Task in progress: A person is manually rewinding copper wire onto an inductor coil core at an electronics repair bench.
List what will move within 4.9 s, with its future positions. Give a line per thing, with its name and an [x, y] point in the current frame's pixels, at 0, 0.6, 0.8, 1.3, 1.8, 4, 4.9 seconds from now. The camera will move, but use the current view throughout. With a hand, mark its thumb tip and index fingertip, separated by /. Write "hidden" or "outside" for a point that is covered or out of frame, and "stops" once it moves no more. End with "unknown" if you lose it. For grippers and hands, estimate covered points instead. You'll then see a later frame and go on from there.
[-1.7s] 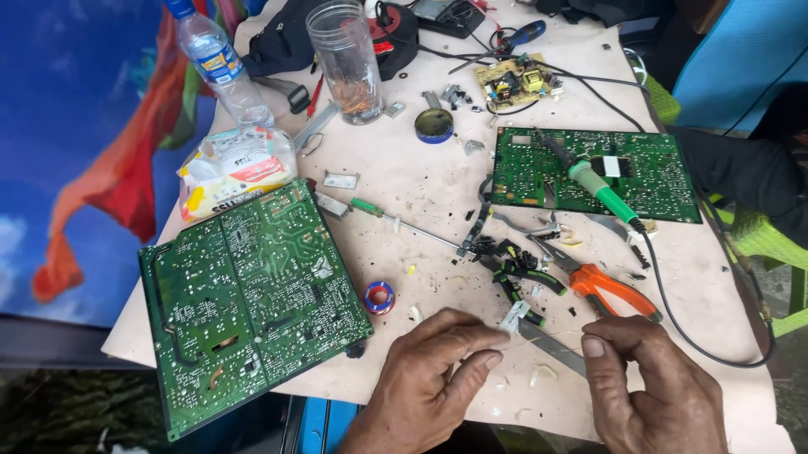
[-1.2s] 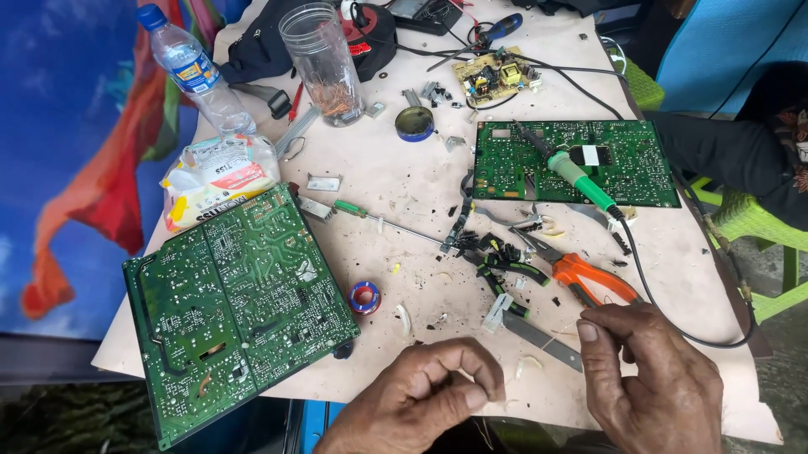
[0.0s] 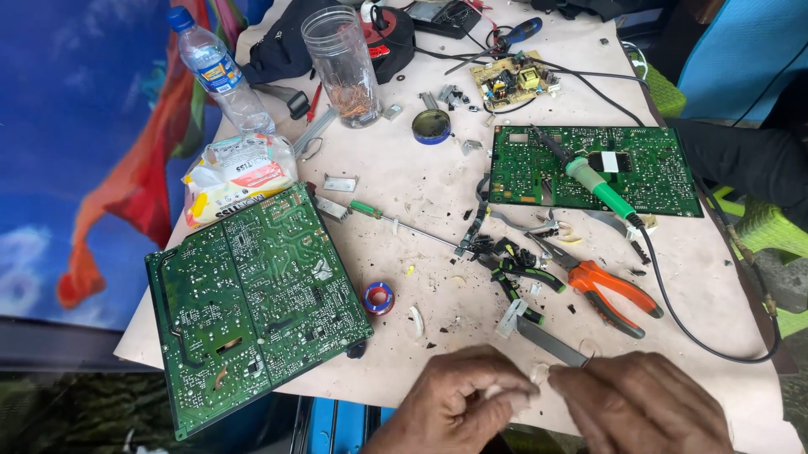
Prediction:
small white inductor coil core: hidden hidden hidden hidden hidden [402, 301] [480, 328]
thin copper wire strand: [574, 357] [555, 394] [522, 375] [491, 356] [532, 416] hidden hidden
left hand: [530, 396]/[533, 391] [534, 431]/[539, 440] [480, 362]/[502, 367] [480, 358]/[498, 365] [523, 423]/[521, 431] [392, 340]/[411, 292] [490, 343]/[473, 310]
right hand: [561, 373]/[551, 367] [587, 376]/[575, 368] [518, 428]/[508, 400] [507, 405]/[496, 385] [533, 432]/[508, 396] unknown

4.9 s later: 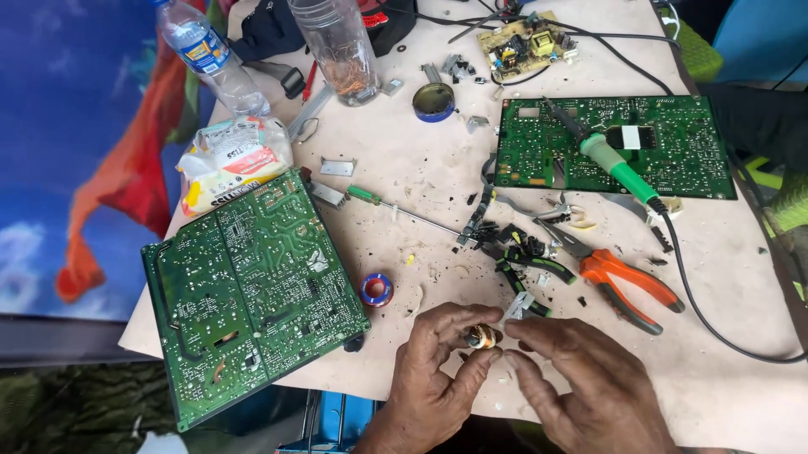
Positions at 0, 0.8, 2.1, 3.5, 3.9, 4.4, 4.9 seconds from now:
small white inductor coil core: [481, 337] [488, 350] [478, 341] [471, 349] [479, 381] [472, 344] [480, 354]
thin copper wire strand: [486, 337] [494, 352] [480, 349] [469, 352] [491, 364] [472, 377] [495, 336]
left hand: [491, 353]/[474, 316] [497, 368]/[487, 336] [484, 360]/[482, 311] [467, 358]/[464, 346] [473, 382]/[473, 373] [461, 358]/[470, 350] [468, 357]/[476, 350]
right hand: [513, 359]/[508, 325] [535, 352]/[539, 340] [498, 364]/[490, 343] [514, 384]/[483, 381] [518, 360]/[494, 348] [510, 406]/[511, 421] [524, 395]/[503, 337]

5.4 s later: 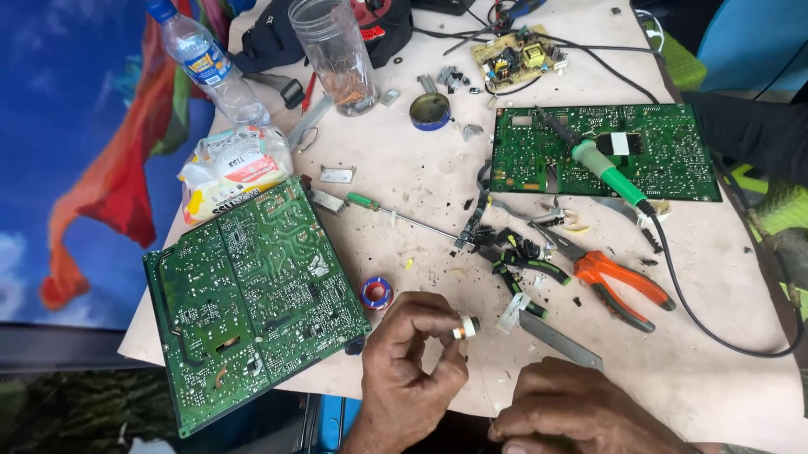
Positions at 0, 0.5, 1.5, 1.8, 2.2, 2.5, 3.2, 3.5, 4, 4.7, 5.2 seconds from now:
small white inductor coil core: [466, 328] [461, 342] [467, 356] [475, 371] [465, 336] [455, 360] [469, 341] [463, 366] [434, 350] [430, 319] [452, 361]
thin copper wire strand: [482, 388] [481, 394] [489, 385] [534, 374] [586, 406] hidden hidden hidden hidden [558, 335] [513, 328]
left hand: [458, 347]/[466, 334] [456, 356]/[453, 347] [461, 364]/[459, 347] [469, 380]/[463, 360] [463, 347]/[452, 330] [453, 370]/[441, 351] [463, 353]/[459, 338] [456, 375]/[449, 358] [433, 360]/[426, 343] [424, 331]/[416, 319] [494, 345]/[489, 340]
right hand: [512, 451]/[493, 442] [522, 433]/[500, 416] [506, 425]/[481, 387] [573, 413]/[561, 413] [606, 423]/[583, 430] [527, 346]/[521, 299] outside/[528, 437] [538, 346]/[520, 285] [519, 431]/[491, 394] [556, 368]/[547, 329] [533, 416]/[507, 319]

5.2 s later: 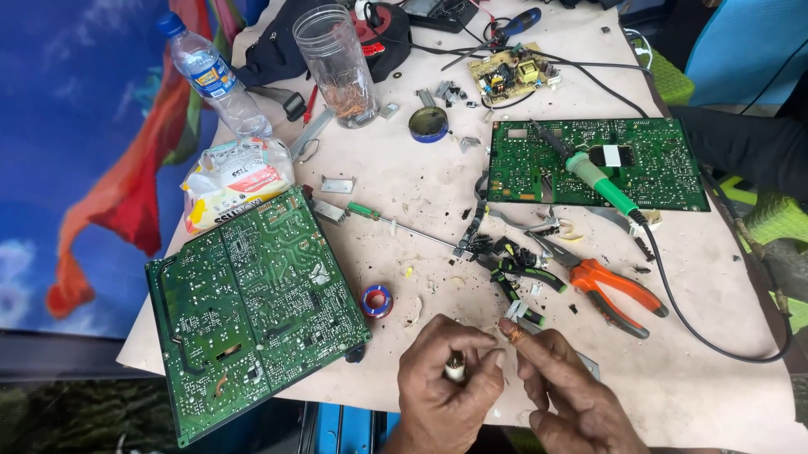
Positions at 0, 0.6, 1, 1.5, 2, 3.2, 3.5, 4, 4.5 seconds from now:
small white inductor coil core: [454, 366] [428, 345] [409, 330] [387, 312] hidden [477, 346] [485, 355] [480, 349] [489, 360]
thin copper wire strand: [514, 334] [506, 341] [470, 337] [478, 366] [524, 379] hidden hidden hidden [558, 389]
left hand: [495, 350]/[491, 345] [489, 348]/[494, 335] [412, 302]/[415, 291] [429, 298]/[428, 304] [490, 352]/[494, 359] [486, 359]/[493, 331] [486, 368]/[492, 340] [464, 336]/[470, 332] [486, 367]/[486, 348]
right hand: [533, 423]/[508, 326] [542, 441]/[500, 339] [553, 436]/[537, 364] [512, 403]/[518, 303] [474, 400]/[497, 292] [505, 360]/[496, 323] [512, 378]/[496, 349] [508, 396]/[483, 381] [525, 384]/[512, 383]

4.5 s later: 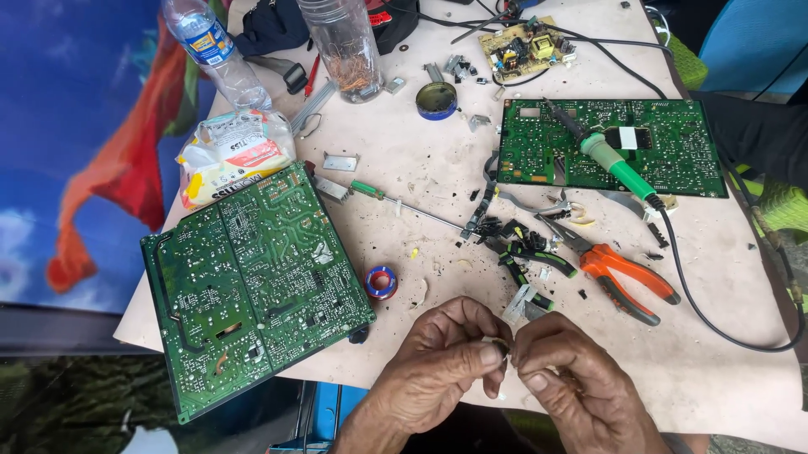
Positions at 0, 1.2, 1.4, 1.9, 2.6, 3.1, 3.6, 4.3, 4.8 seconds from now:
small white inductor coil core: [496, 347] [490, 335] [494, 342] [465, 310] [477, 313] [488, 327] [468, 313] hidden hidden
thin copper wire strand: [568, 377] hidden hidden hidden hidden [547, 369] [576, 378] [517, 210] [484, 115]
left hand: [493, 354]/[492, 335] [485, 342]/[501, 328] [491, 345]/[501, 335] [460, 315]/[471, 302] [463, 306]/[464, 309] [487, 339]/[491, 315] [471, 322]/[470, 302] unknown
right hand: [534, 372]/[520, 370] [537, 351]/[516, 330] [527, 338]/[504, 315] [536, 352]/[509, 345] [516, 353]/[511, 307] [513, 344]/[506, 337] [534, 350]/[523, 346] [571, 203]/[571, 219] outside/[515, 22]

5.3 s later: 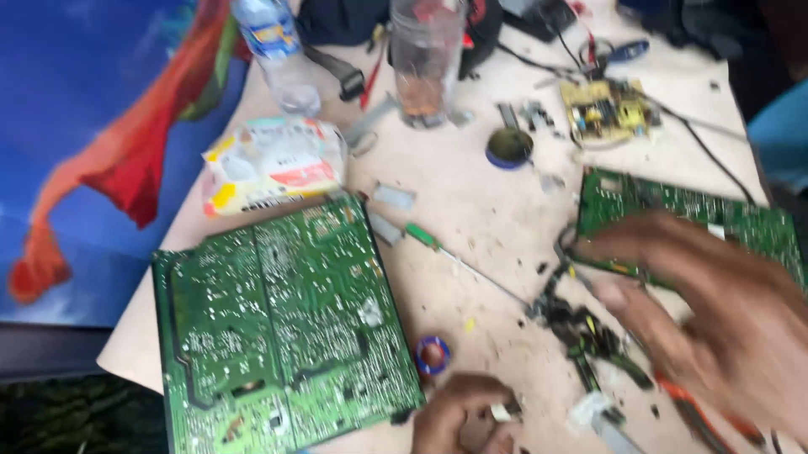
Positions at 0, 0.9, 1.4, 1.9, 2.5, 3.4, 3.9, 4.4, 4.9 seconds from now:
small white inductor coil core: [501, 411] [500, 338] [502, 341] [449, 321] [465, 324] [502, 352] [512, 348] [514, 355] [511, 359]
grey utility knife blade: [556, 353] [556, 353] [556, 353] [556, 353] [549, 358] [558, 355] [549, 376] [537, 376] [533, 376]
left hand: [512, 416]/[509, 402] [489, 351]/[496, 325] [500, 354]/[501, 329] [448, 336]/[441, 312] [464, 338]/[459, 306] [499, 366]/[502, 336] [509, 362]/[512, 334] [514, 372]/[512, 342] [514, 375]/[510, 350]
right hand: [604, 290]/[579, 252] [524, 358]/[519, 333] [521, 359]/[513, 332] [641, 330]/[638, 317] [570, 377]/[559, 363] [545, 378]/[546, 320] [543, 401]/[542, 353] [534, 399]/[527, 350] [533, 389]/[528, 353]

